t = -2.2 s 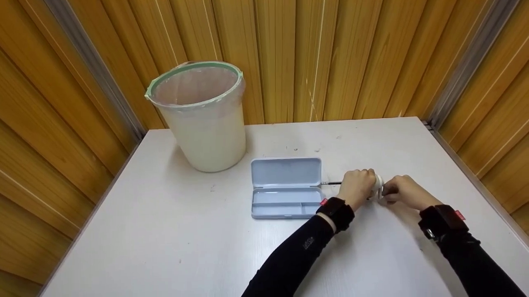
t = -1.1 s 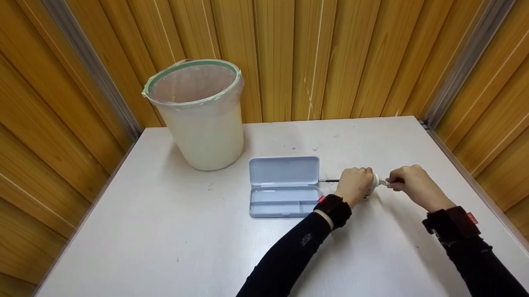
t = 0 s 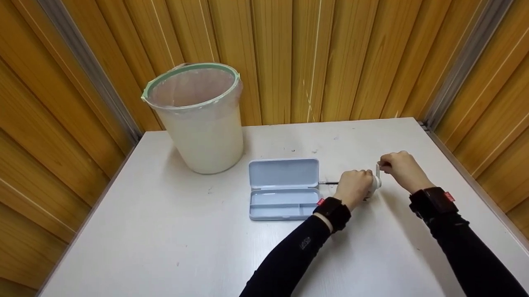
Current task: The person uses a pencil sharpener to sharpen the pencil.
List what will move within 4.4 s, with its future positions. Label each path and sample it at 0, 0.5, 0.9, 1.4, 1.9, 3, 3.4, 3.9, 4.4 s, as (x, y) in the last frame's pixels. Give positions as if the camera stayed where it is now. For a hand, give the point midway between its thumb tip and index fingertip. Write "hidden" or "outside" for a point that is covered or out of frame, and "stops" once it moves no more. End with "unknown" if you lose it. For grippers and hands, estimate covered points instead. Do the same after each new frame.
right hand: (384, 172) (381, 172) (380, 174) (380, 189) (384, 202) (386, 173) (382, 171) (381, 187) (380, 195)

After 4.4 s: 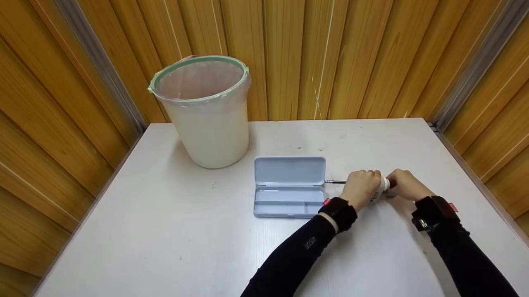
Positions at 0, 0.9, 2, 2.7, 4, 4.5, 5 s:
right hand: (387, 196) (399, 202) (392, 172) (387, 184) (389, 203) (397, 204) (401, 188)

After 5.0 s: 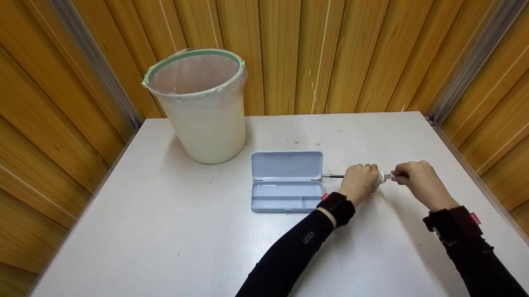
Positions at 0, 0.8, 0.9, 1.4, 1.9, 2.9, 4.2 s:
right hand: (397, 181) (391, 166) (389, 166) (385, 190) (391, 201) (393, 167) (385, 192)

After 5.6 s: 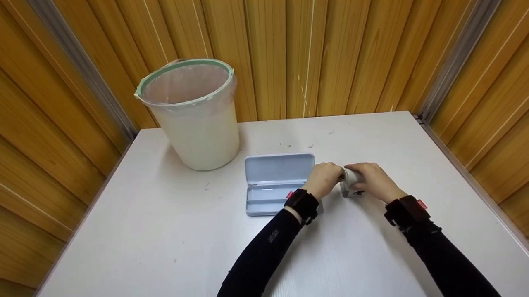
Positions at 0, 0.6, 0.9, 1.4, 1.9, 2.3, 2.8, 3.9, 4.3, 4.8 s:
dark pencil: hidden (339, 177) (335, 176) (306, 173) (299, 167) (286, 169) (276, 183) (251, 198) stops
light blue pencil case: (280, 185) (280, 185) (280, 185) (280, 185) (280, 185) (280, 185) (280, 185) (280, 185) (281, 185) (260, 185)
left hand: (347, 180) (343, 182) (337, 182) (309, 178) (302, 174) (290, 174) (280, 189) (270, 192) (259, 207) (241, 210)
right hand: (353, 180) (353, 181) (354, 180) (353, 180) (353, 180) (353, 180) (354, 180) (323, 187) (313, 200) (293, 201)

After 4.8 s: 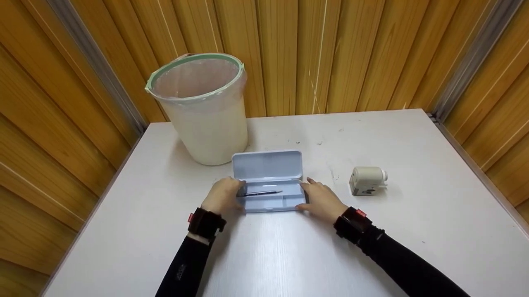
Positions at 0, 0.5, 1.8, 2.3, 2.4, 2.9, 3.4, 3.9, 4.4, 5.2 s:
white hand-crank pencil sharpener: (367, 181) (367, 181) (357, 177) (349, 176) (349, 176) (348, 174) (338, 173) (335, 178) (332, 176) (322, 172)
left hand: (249, 205) (273, 191) (335, 184) (348, 180) (348, 180) (347, 178) (341, 179) (336, 184) (330, 182) (320, 181)
right hand: (301, 198) (328, 184) (363, 176) (357, 171) (357, 170) (354, 173) (351, 165) (340, 181) (342, 176) (334, 179)

